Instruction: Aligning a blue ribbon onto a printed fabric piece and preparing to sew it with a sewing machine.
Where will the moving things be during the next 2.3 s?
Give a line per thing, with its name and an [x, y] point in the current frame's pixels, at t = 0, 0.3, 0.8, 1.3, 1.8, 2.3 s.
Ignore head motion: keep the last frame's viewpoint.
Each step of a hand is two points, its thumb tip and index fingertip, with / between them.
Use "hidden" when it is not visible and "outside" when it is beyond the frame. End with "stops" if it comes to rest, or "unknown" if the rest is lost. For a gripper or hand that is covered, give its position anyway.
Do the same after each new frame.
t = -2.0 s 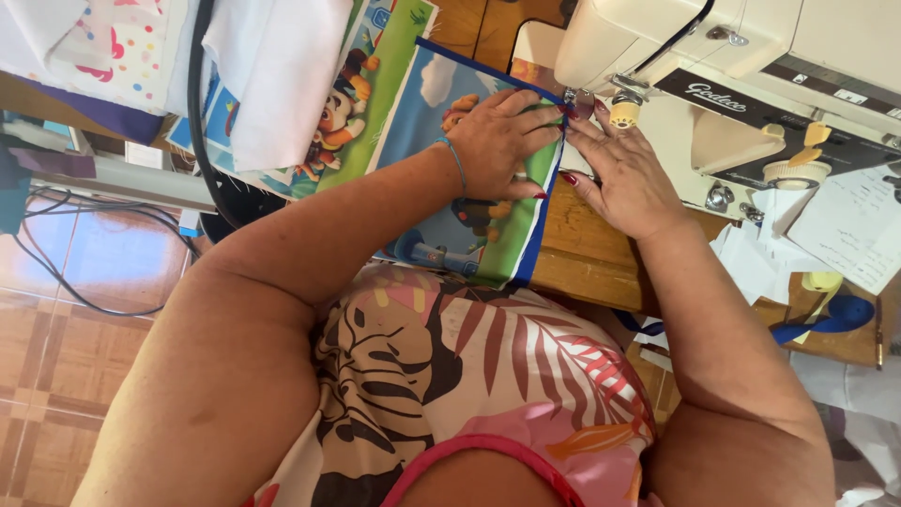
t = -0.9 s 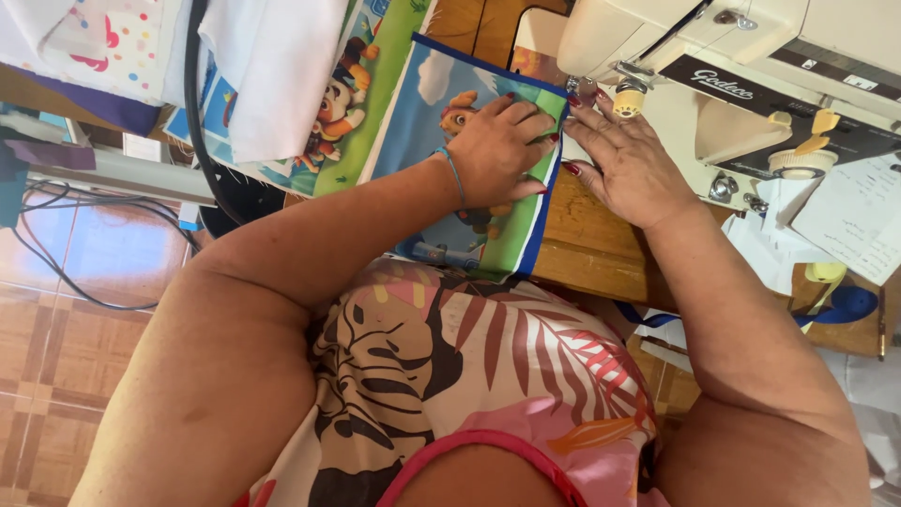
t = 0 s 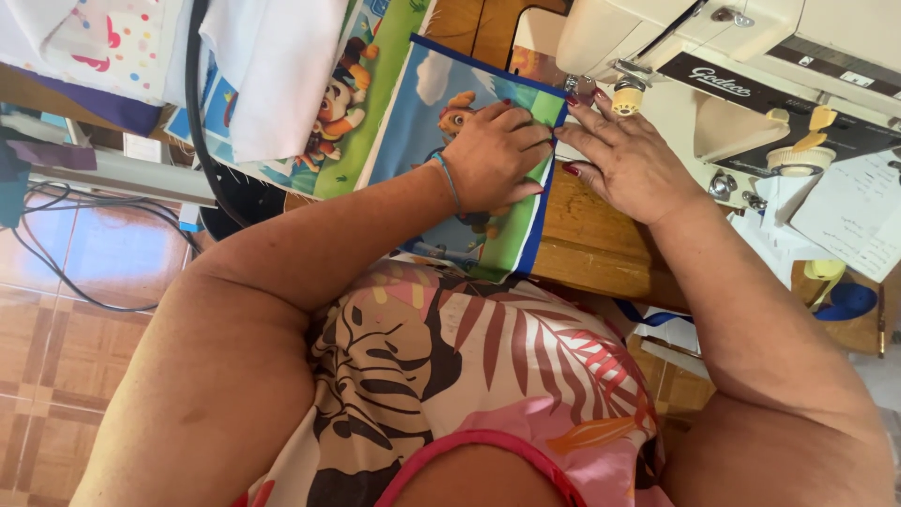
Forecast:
left hand: [544, 191]/[548, 148] [539, 194]/[561, 120] [540, 195]/[561, 119] [542, 194]/[563, 115] stops
right hand: [573, 169]/[562, 132] [575, 171]/[561, 129] [577, 171]/[560, 129] [588, 130]/[572, 103] [583, 129]/[568, 105] [609, 113]/[617, 125]

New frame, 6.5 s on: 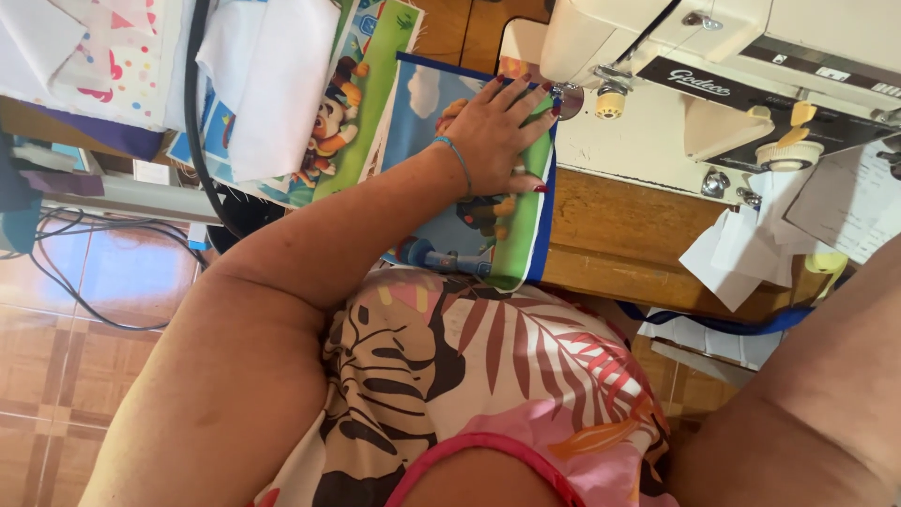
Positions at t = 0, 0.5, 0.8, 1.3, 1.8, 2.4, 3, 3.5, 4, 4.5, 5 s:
left hand: [542, 190]/[555, 113] [543, 190]/[555, 115] [543, 189]/[554, 113] [546, 195]/[557, 119] [545, 193]/[557, 116] [545, 192]/[560, 116] [549, 186]/[563, 110] [543, 188]/[555, 115] [543, 198]/[553, 139] [542, 204]/[554, 129] [546, 210]/[554, 126]

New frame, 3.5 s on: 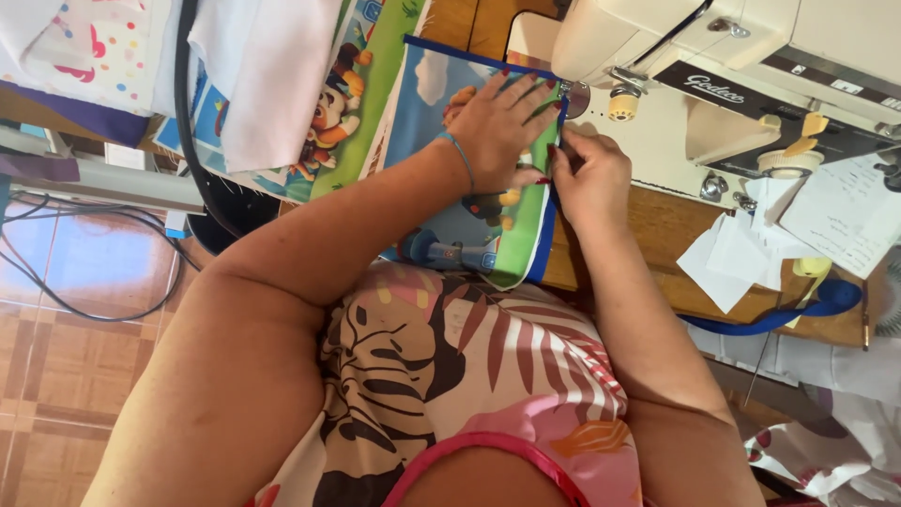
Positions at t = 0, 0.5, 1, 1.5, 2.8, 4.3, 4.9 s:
left hand: [544, 183]/[559, 109] [544, 193]/[556, 133] [542, 200]/[558, 124] [547, 205]/[558, 120] [549, 206]/[559, 112] [540, 206]/[563, 133] [541, 198]/[565, 121]
right hand: [558, 153]/[559, 131] [555, 164]/[561, 143] [551, 170]/[555, 150] [552, 169]/[555, 149] [551, 168]/[554, 148] [558, 173]/[551, 158] [563, 161]/[556, 138]

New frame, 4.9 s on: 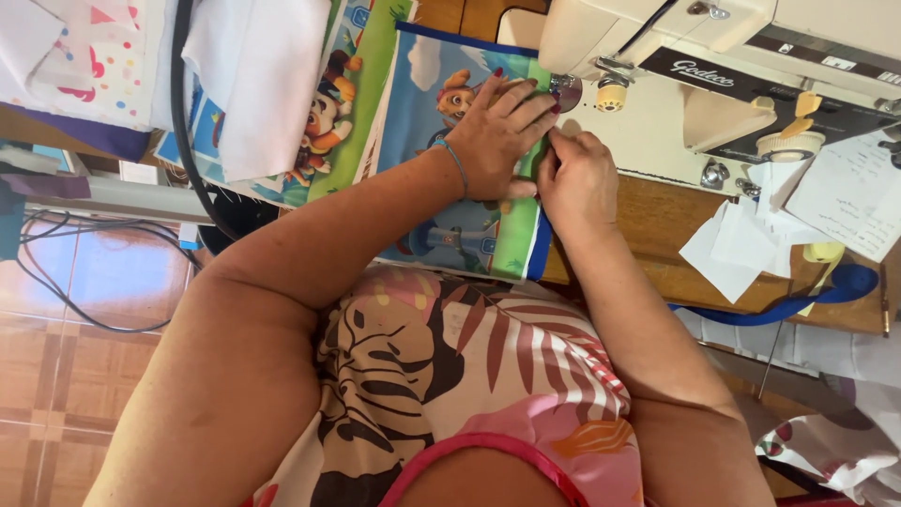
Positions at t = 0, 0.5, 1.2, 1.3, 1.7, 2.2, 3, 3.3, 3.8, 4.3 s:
cartoon-printed blue and green fabric panel: [463, 152] [463, 139] stops
left hand: [536, 193]/[555, 115] [539, 180]/[553, 99] [530, 192]/[547, 131] [528, 185]/[545, 135] [531, 145]/[542, 141] [532, 182]/[540, 153] [531, 206]/[533, 199] [533, 218]/[532, 205] [532, 180]/[551, 126] [530, 183]/[549, 135]

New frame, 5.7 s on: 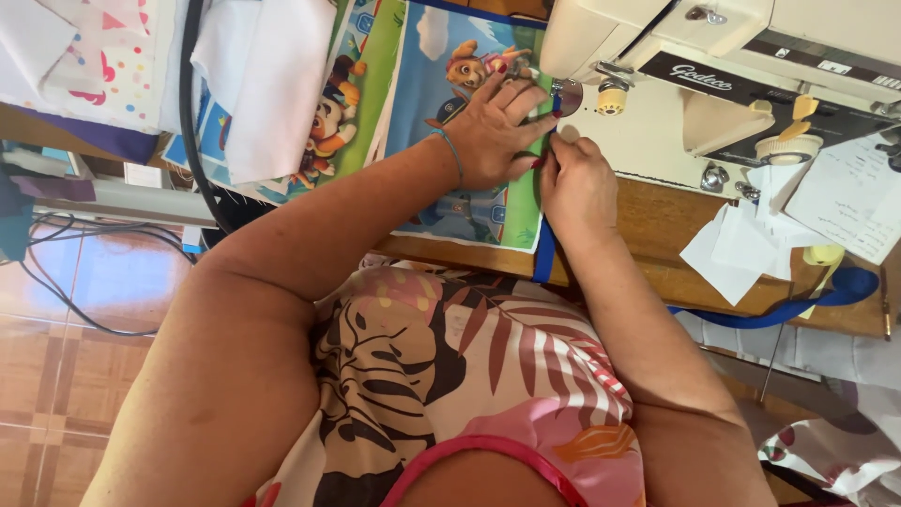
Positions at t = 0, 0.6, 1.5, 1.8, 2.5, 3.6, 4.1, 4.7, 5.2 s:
cartoon-printed blue and green fabric panel: [467, 125] [469, 109] [472, 96] [473, 97] [472, 95] [471, 86] [470, 76] [471, 68] [472, 62]
left hand: [532, 163]/[554, 119] [532, 167]/[548, 116] [521, 184]/[545, 139] [521, 184]/[546, 141] [519, 186]/[546, 148] [533, 161]/[555, 127] [535, 152]/[554, 117] [526, 171]/[544, 128] [525, 157]/[547, 115]
right hand: [553, 159]/[549, 140] [554, 138]/[549, 121] [556, 155]/[559, 142] [563, 154]/[562, 142] [554, 165]/[556, 144] [549, 172]/[550, 147] [552, 161]/[551, 134] [554, 141]/[550, 123] [560, 131]/[557, 110]

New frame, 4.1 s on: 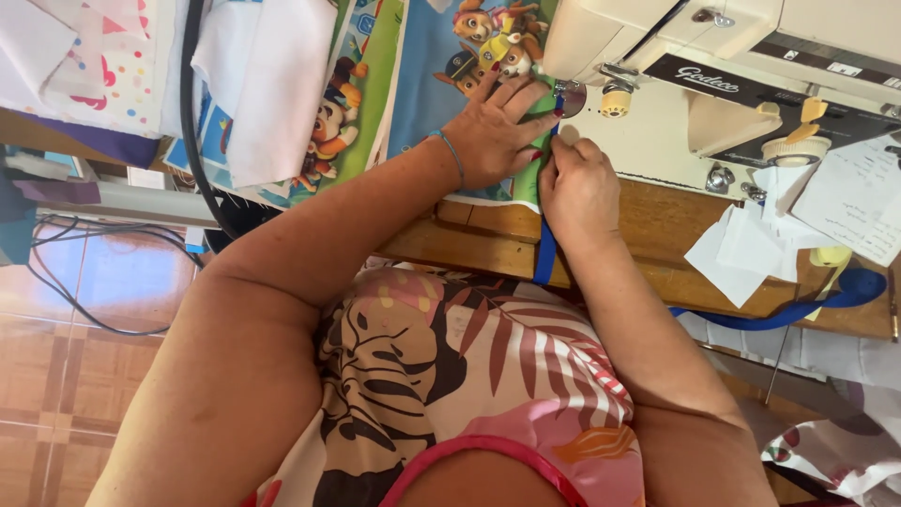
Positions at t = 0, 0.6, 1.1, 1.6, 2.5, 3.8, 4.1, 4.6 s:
cartoon-printed blue and green fabric panel: [470, 79] [472, 70] [472, 65] [474, 68] [474, 67] [473, 65] [470, 63] [474, 52]
left hand: [536, 155]/[555, 119] [527, 174]/[545, 131] [526, 159]/[549, 117] [528, 158]/[548, 137] [539, 177]/[548, 164] [534, 161]/[562, 131] [535, 154]/[561, 128] [532, 148]/[557, 125]
right hand: [554, 164]/[553, 137] [555, 143]/[552, 126] [561, 134]/[558, 112] [562, 160]/[565, 132] [563, 151]/[562, 136] [552, 174]/[553, 145] [552, 171]/[555, 139] [555, 162]/[556, 131]

